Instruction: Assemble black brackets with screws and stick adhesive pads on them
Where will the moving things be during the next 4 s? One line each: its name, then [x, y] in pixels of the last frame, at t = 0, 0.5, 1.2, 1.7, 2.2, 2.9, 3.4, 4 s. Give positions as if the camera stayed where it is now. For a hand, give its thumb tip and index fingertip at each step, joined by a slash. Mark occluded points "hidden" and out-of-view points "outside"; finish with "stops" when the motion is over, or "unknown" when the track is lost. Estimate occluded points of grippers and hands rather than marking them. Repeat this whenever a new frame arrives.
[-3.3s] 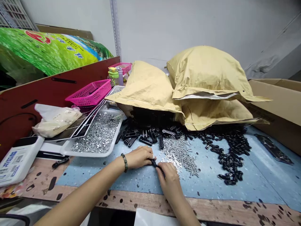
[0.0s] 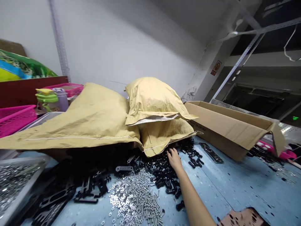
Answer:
right hand: [167, 151]/[169, 149] [164, 173]/[160, 172] outside unknown

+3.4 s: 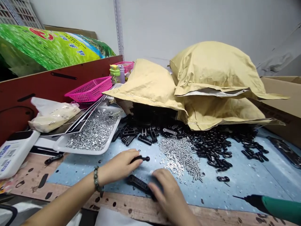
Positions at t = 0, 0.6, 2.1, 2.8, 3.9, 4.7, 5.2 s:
black plastic bracket: [141, 185] [143, 179] stops
black plastic bracket: [139, 159] [152, 163] [145, 174] stops
black plastic bracket: hidden hidden [156, 139] [163, 138] [154, 148] [153, 155] [153, 155]
black plastic bracket: hidden hidden hidden hidden hidden [162, 128] [149, 145]
left hand: [143, 160]/[139, 166] [153, 161]/[158, 161] [155, 149]/[155, 147] [161, 151]/[159, 151] [153, 154]/[159, 156] [163, 134]/[163, 138] [145, 151]/[150, 146]
right hand: [152, 178]/[151, 174] [163, 168]/[161, 167] [176, 141]/[171, 134] [163, 148]/[166, 146] [161, 160]/[156, 160] [189, 134]/[187, 132] [173, 144]/[173, 143]

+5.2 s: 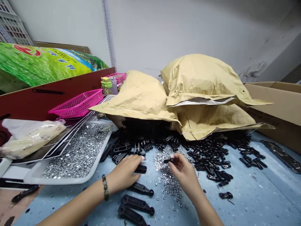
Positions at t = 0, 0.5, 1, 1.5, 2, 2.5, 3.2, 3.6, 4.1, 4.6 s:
black plastic bracket: [140, 169] [148, 165] [140, 161] [148, 182] [144, 191] stops
black plastic bracket: hidden hidden hidden hidden hidden [148, 154] [155, 164] [144, 155] [151, 178] [149, 176]
left hand: [139, 172]/[144, 165] [153, 169]/[151, 168] [144, 160]/[141, 163] [150, 180]/[155, 182] [138, 178]/[145, 173] [153, 156]/[153, 158] [159, 168]/[154, 168] [147, 157]/[144, 160] [150, 175]/[156, 177] [149, 172]/[154, 173]
right hand: [169, 162]/[169, 159] [158, 166]/[156, 163] [156, 182]/[155, 184] [160, 189]/[155, 188] [144, 159]/[141, 154] [194, 154]/[189, 151] [161, 162]/[161, 166] [156, 178]/[156, 180] [159, 184]/[155, 182] [158, 180]/[155, 179]

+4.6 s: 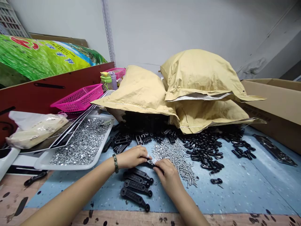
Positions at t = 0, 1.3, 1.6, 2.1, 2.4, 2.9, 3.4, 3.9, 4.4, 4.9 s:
black plastic bracket: [136, 179] [140, 182] stops
black plastic bracket: [148, 164] [142, 169] [142, 170] [148, 172] stops
left hand: [148, 160]/[153, 161] [140, 166]/[146, 159] [139, 170]/[145, 166] [174, 146]/[174, 143] [175, 151]/[174, 147] [175, 149]/[174, 149] [176, 146]/[176, 147] [145, 166]/[145, 168] [145, 168]/[145, 172] [145, 167]/[144, 172]
right hand: [156, 167]/[154, 166] [141, 193]/[145, 167] [145, 198]/[148, 168] [180, 147]/[178, 143] [178, 151]/[174, 151] [183, 151]/[181, 153] [183, 155]/[180, 154] [173, 160]/[169, 159] [151, 175]/[148, 177] [160, 172]/[156, 170]

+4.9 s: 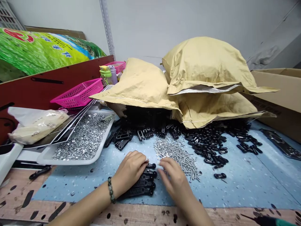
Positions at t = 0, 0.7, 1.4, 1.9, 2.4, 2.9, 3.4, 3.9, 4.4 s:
left hand: [147, 162]/[146, 167] [181, 150]/[181, 152] [131, 175]/[133, 177] [139, 189]/[143, 198] [138, 190]/[143, 197] [136, 190]/[141, 197] [134, 191]/[137, 171] unknown
right hand: [162, 167]/[158, 165] [189, 154]/[184, 153] [148, 178]/[144, 183] [186, 157]/[183, 153] [184, 156]/[182, 157] [160, 174]/[157, 177] [148, 184]/[145, 190] [172, 211]/[171, 201] unknown

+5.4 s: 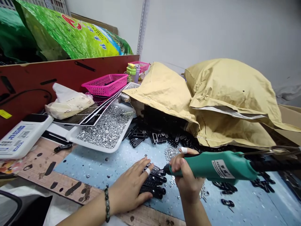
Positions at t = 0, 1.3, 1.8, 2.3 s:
green electric screwdriver: [214, 166] [206, 167] [228, 194] [213, 176]
right hand: [181, 157]/[183, 151] [173, 164]/[175, 159] [179, 181]/[181, 174] [170, 169]/[173, 169]

